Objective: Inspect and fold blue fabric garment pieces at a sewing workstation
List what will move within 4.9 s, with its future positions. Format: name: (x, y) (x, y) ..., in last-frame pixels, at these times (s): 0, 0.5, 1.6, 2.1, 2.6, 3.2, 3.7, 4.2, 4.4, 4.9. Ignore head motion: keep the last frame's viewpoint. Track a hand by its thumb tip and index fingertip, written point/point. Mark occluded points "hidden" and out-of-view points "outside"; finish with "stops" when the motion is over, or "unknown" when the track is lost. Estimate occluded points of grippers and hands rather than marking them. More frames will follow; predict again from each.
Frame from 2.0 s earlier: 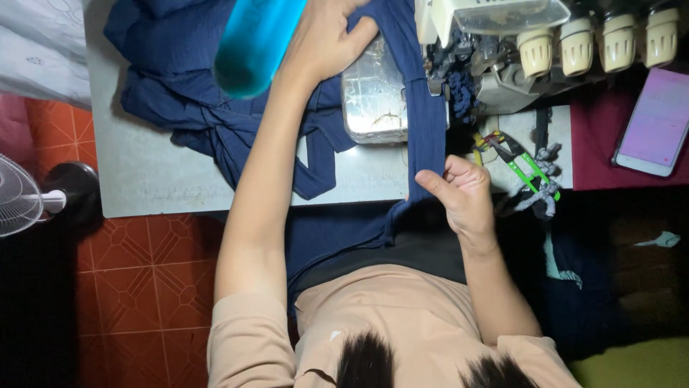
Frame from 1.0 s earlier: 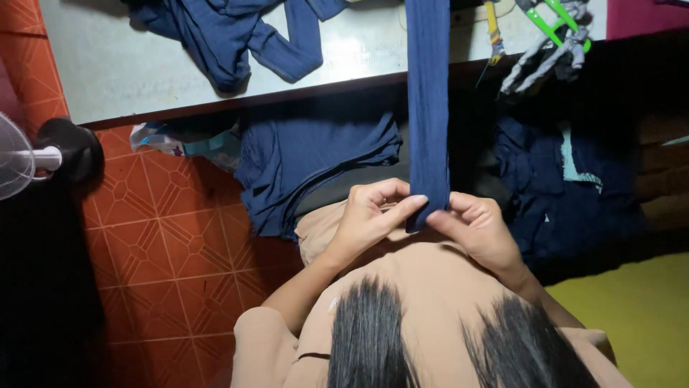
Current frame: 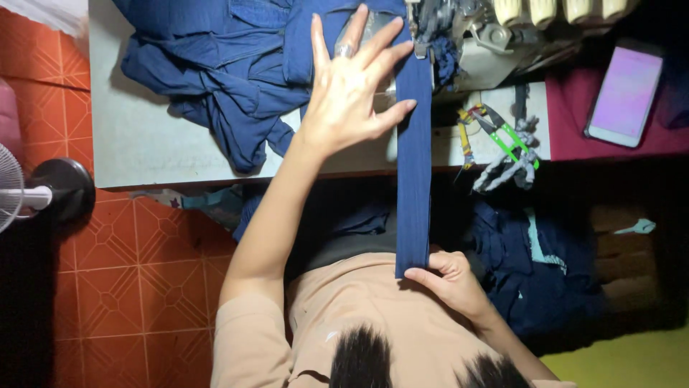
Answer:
navy garment piece with long strap: (413, 129) (414, 105) (402, 46) (371, 1) (208, 58) stops
navy garment piece with strap and shirred panel: (339, 216) (339, 216) (339, 216) (339, 216) (339, 216) (293, 210) (297, 216) (372, 205) (386, 216) (408, 229)
green thread snips: (506, 138) (506, 138) (506, 138) (493, 135) (567, 120) (556, 120) stops
right hand: (407, 273)/(402, 271) (407, 217)/(416, 189) (432, 88)/(421, 79) (491, 138)/(497, 115) (572, 114)/(584, 102) (571, 175)/(567, 170) (390, 206)/(386, 188) (476, 241)/(468, 223) (481, 273)/(486, 271) unknown

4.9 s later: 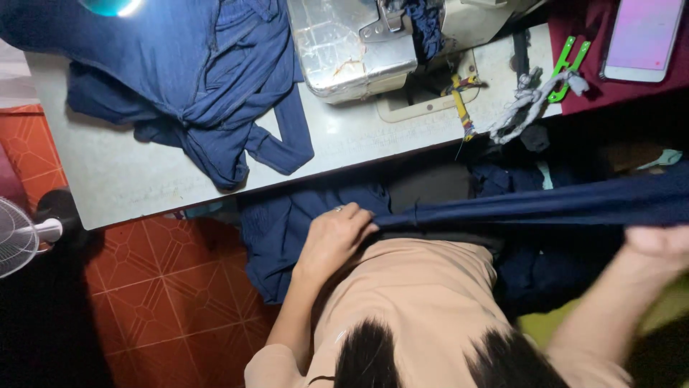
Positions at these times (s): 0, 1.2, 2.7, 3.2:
navy garment piece with strap and shirred panel: (420, 216) (373, 175) (302, 126) (391, 131)
left hand: (377, 223)/(371, 214) (384, 190)/(375, 155) outside (375, 16)/(365, 1)

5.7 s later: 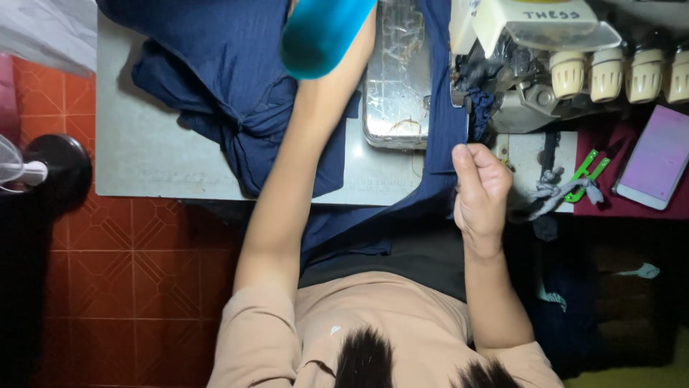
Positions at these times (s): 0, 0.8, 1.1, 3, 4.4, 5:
navy garment piece with strap and shirred panel: (436, 172) (424, 207) (426, 208) (387, 102) (391, 107) (394, 104)
left hand: (375, 6)/(365, 39) (387, 223)/(388, 220) (385, 221)/(386, 219) (336, 45)/(330, 57) (366, 73)/(371, 74) (348, 155)/(359, 147)
right hand: (461, 148)/(449, 156) (462, 233)/(474, 217) (475, 230)/(479, 218) (442, 134)/(440, 110) (413, 169)/(413, 147) (489, 259)/(486, 258)

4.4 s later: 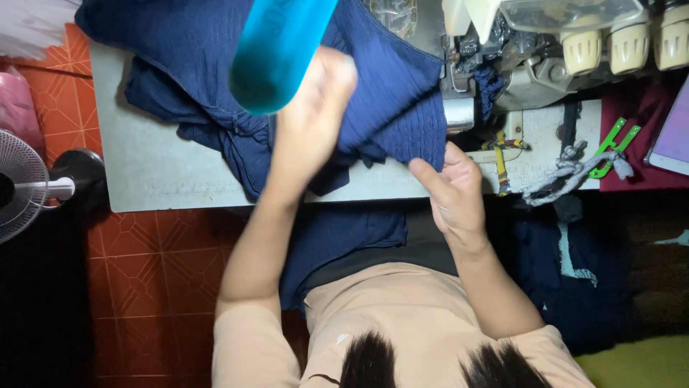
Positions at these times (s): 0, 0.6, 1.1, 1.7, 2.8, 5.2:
navy fabric piece with long strap: hidden hidden (559, 276) (582, 344) (297, 245) (463, 244)
left hand: (352, 68)/(358, 67) (344, 155)/(354, 147) (408, 239)/(425, 239) (548, 368)/(613, 322) (34, 233)/(44, 232) (446, 280)/(459, 264)
right hand: (417, 161)/(416, 136) (510, 242)/(506, 241) (547, 264)/(578, 264) (588, 354)/(578, 342) (469, 255)/(476, 240) (514, 225)/(459, 217)

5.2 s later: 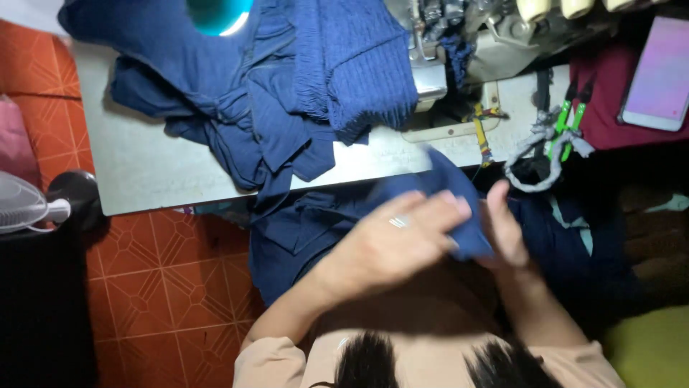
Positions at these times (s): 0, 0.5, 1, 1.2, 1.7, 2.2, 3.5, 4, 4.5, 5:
navy garment piece with strap and shirred panel: (355, 65) (355, 65) (355, 65) (355, 65) (355, 65) (355, 65) (375, 66) (349, 27) (345, 31) (349, 44)
navy fabric piece with long strap: (447, 205) (417, 246) (261, 149) (228, 130) (257, 119) (247, 115) (196, 118) (196, 118) (196, 118) (304, 110)
left hand: (433, 241)/(444, 224) (387, 263)/(381, 240) (73, 156)/(32, 154) (351, 128)/(332, 68) (376, 155)/(389, 148) (358, 149)/(387, 139) (354, 11)/(356, 4) (396, 49)/(382, 47) (395, 91)/(401, 78) (412, 88)/(427, 55)
right hand: (498, 189)/(446, 188) (451, 235)/(431, 228) (434, 124)/(421, 115) (395, 131)/(386, 121) (405, 136)/(402, 132) (405, 143)/(399, 141) (426, 81)/(397, 43) (429, 65)/(410, 39) (416, 93)/(425, 65) (431, 123)/(438, 112)

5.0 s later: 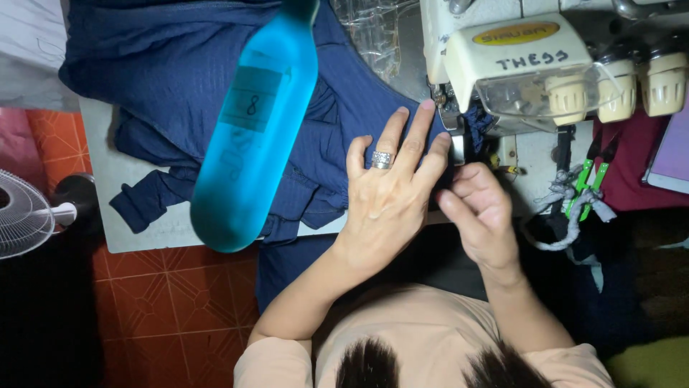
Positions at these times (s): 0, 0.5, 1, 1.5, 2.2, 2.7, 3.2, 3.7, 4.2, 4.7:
navy garment piece with strap and shirred panel: (361, 108) (355, 104) (406, 129) (400, 138) (401, 131) (404, 113) (399, 153) (396, 148) (387, 129) (378, 97)
navy fabric piece with long strap: (312, 183) (307, 189) (311, 185) (304, 181) (301, 179) (285, 185) (294, 194) (292, 189) (277, 197) (271, 194)
left hand: (427, 169)/(443, 137) (438, 167)/(451, 142) (442, 231)/(447, 218) (437, 229)/(445, 228) (434, 207)/(427, 211) (456, 179)/(416, 167) (441, 240)/(446, 230) (447, 252)/(447, 240) (439, 191)/(444, 183) (425, 147)/(435, 135)
right hand: (444, 192)/(451, 180) (435, 204)/(437, 196) (449, 205)/(442, 183) (444, 224)/(438, 185) (442, 208)/(439, 201) (446, 210)/(446, 219) (452, 206)/(439, 207) (454, 207)/(444, 208) (453, 213)/(442, 216) (454, 179)/(441, 189)

